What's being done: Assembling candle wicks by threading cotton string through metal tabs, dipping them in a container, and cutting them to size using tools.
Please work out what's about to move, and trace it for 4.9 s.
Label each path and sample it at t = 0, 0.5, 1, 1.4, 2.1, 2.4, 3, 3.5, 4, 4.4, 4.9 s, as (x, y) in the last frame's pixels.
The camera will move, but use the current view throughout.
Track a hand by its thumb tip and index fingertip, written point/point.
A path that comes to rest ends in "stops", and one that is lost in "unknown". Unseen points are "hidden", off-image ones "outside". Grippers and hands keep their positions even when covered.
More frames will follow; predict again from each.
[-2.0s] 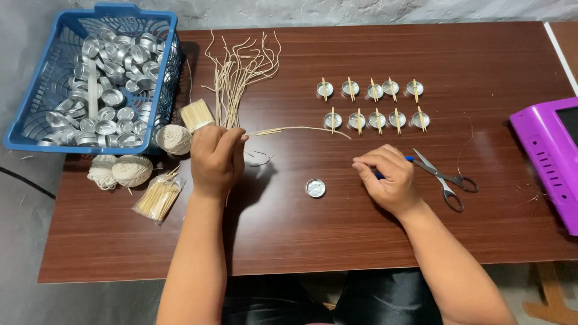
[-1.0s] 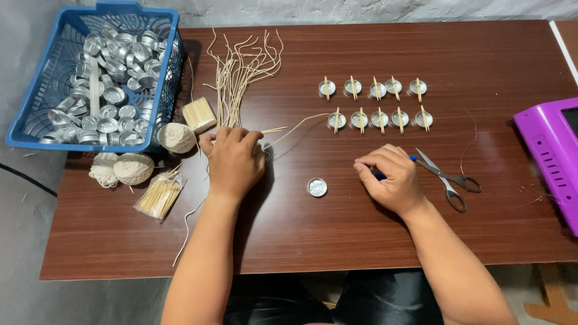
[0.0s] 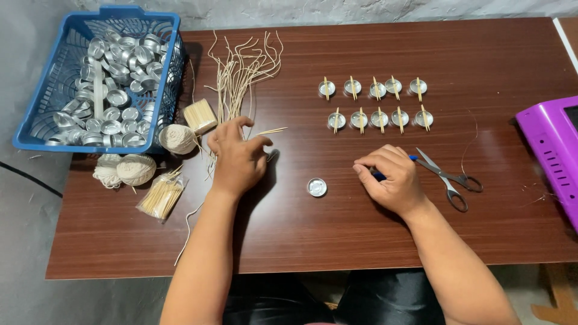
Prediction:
short cotton wick piece: (267, 154) (285, 156) (304, 158) (329, 185) (346, 173) (350, 169) (373, 166) (367, 162) (358, 170) stops
pair of wooden toothpicks: (272, 131) (272, 131) (272, 131) (272, 131) (278, 134) (280, 134) (343, 143) (352, 166) (354, 173) stops
left hand: (261, 151)/(267, 146) (272, 152)/(268, 154) (308, 161)/(302, 156) (327, 189)/(320, 181) (274, 134)/(273, 136) (272, 133)/(270, 139) (344, 147)/(351, 139) (351, 173)/(355, 169) (355, 178)/(359, 175) (354, 180)/(358, 177) (353, 179)/(355, 180)
right hand: (355, 163)/(357, 166) (355, 163)/(356, 166) (349, 172)/(347, 168) (334, 187)/(331, 187) (351, 168)/(348, 171) (356, 163)/(354, 166) (382, 156)/(383, 145) (371, 162)/(370, 155) (364, 167)/(362, 163) (358, 170)/(360, 164) (358, 172)/(359, 159)

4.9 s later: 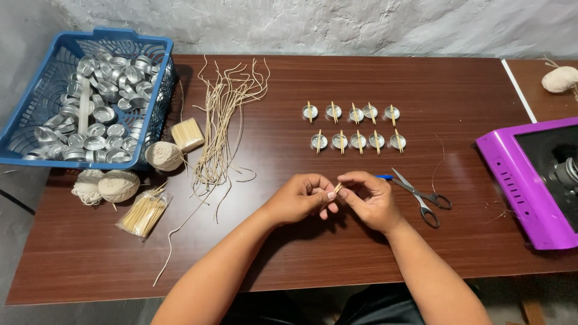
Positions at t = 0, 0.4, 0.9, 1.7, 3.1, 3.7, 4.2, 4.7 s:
right hand: (339, 189)/(339, 176) (336, 195)/(335, 184) (339, 191)/(340, 177) (339, 187)/(338, 185) (338, 187)/(333, 187) (338, 190)/(335, 193) (340, 188)/(338, 192) (343, 184)/(339, 188)

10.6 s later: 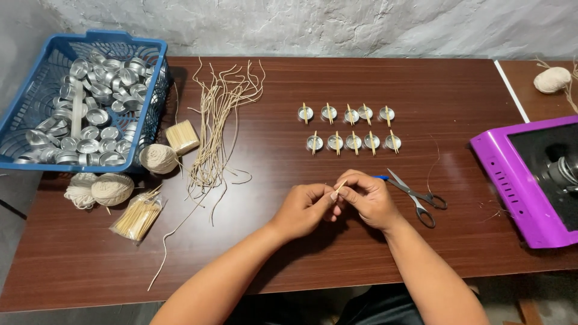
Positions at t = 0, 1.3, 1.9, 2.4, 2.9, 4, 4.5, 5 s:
short cotton wick piece: (337, 190) (338, 187) (320, 170) (318, 168) (322, 173) (341, 203) (348, 214) (339, 191)
pair of wooden toothpicks: (338, 189) (339, 186) (320, 169) (317, 166) (318, 171) (338, 201) (346, 212) (340, 190)
thin copper wire: (437, 159) (437, 159) (439, 157) (441, 156) (433, 203) (410, 218) (420, 222) (427, 226)
left hand: (338, 194)/(340, 206) (337, 191)/(341, 197) (318, 175)/(325, 181) (316, 174)/(323, 180) (319, 176)/(328, 183) (337, 207)/(339, 221) (344, 219)/(343, 232) (335, 194)/(338, 204)
right hand: (336, 190)/(333, 193) (340, 186)/(337, 189) (434, 146)/(442, 136) (447, 147)/(441, 145) (404, 161)/(397, 159) (349, 192)/(339, 185) (341, 193)/(332, 197) (360, 181)/(351, 176)

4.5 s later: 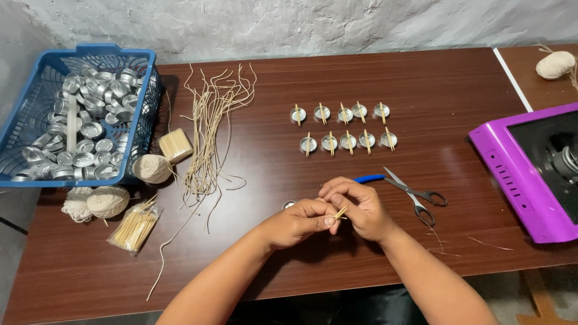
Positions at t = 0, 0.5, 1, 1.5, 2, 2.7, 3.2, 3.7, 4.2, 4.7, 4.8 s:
short cotton wick piece: (340, 217) (331, 193) (336, 202) (335, 208) hidden hidden hidden hidden hidden hidden hidden
pair of wooden toothpicks: (338, 215) (332, 192) (337, 202) (336, 207) (336, 209) (340, 201) (333, 199) (337, 207) (327, 190) (331, 199) (332, 201)
thin copper wire: (411, 224) (420, 226) (421, 233) (420, 233) (419, 232) (420, 231) (419, 230) (417, 230) (416, 227) stops
left hand: (336, 222)/(336, 235) (326, 197)/(330, 207) (333, 202)/(335, 212) (333, 210)/(333, 220) (335, 209)/(333, 220) (336, 210)/(332, 218) (333, 203)/(326, 212) (337, 211)/(321, 217) (324, 196)/(312, 203) (329, 210)/(318, 206) (332, 213)/(321, 207)
right hand: (333, 195)/(325, 200) (354, 182)/(344, 177) (342, 194)/(336, 195) (342, 204)/(335, 193) (338, 207)/(336, 200) (339, 202)/(338, 193) (339, 193)/(337, 185) (332, 200)/(334, 200) stops

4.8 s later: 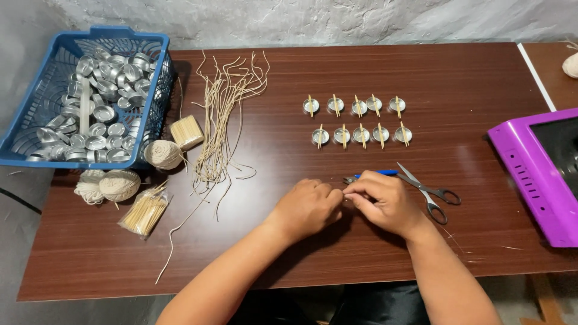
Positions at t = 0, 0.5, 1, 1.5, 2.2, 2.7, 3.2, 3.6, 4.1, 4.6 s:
pair of wooden toothpicks: (343, 196) (349, 199) (341, 190) (353, 211) (342, 201) (348, 201) (340, 192) (351, 212) (338, 186) (351, 208)
thin copper wire: (433, 224) (436, 223) (431, 200) (434, 168) (417, 147) (416, 152) (409, 144) (403, 144) stops
left hand: (342, 208)/(331, 201) (344, 207)/(329, 206) (335, 197)/(324, 197) (349, 219)/(336, 212) (338, 207)/(329, 202) (345, 211)/(330, 205) (334, 201)/(325, 197) (347, 221)/(334, 211) (332, 195)/(322, 194) (344, 215)/(334, 209)
right hand: (348, 192)/(344, 193) (348, 201)/(347, 202) (346, 192)/(336, 193) (352, 196)/(348, 198) (348, 197)/(341, 200) (345, 206)/(343, 209) (345, 200)/(339, 200) (346, 196)/(344, 202) (340, 196)/(333, 202) (347, 193)/(342, 201)

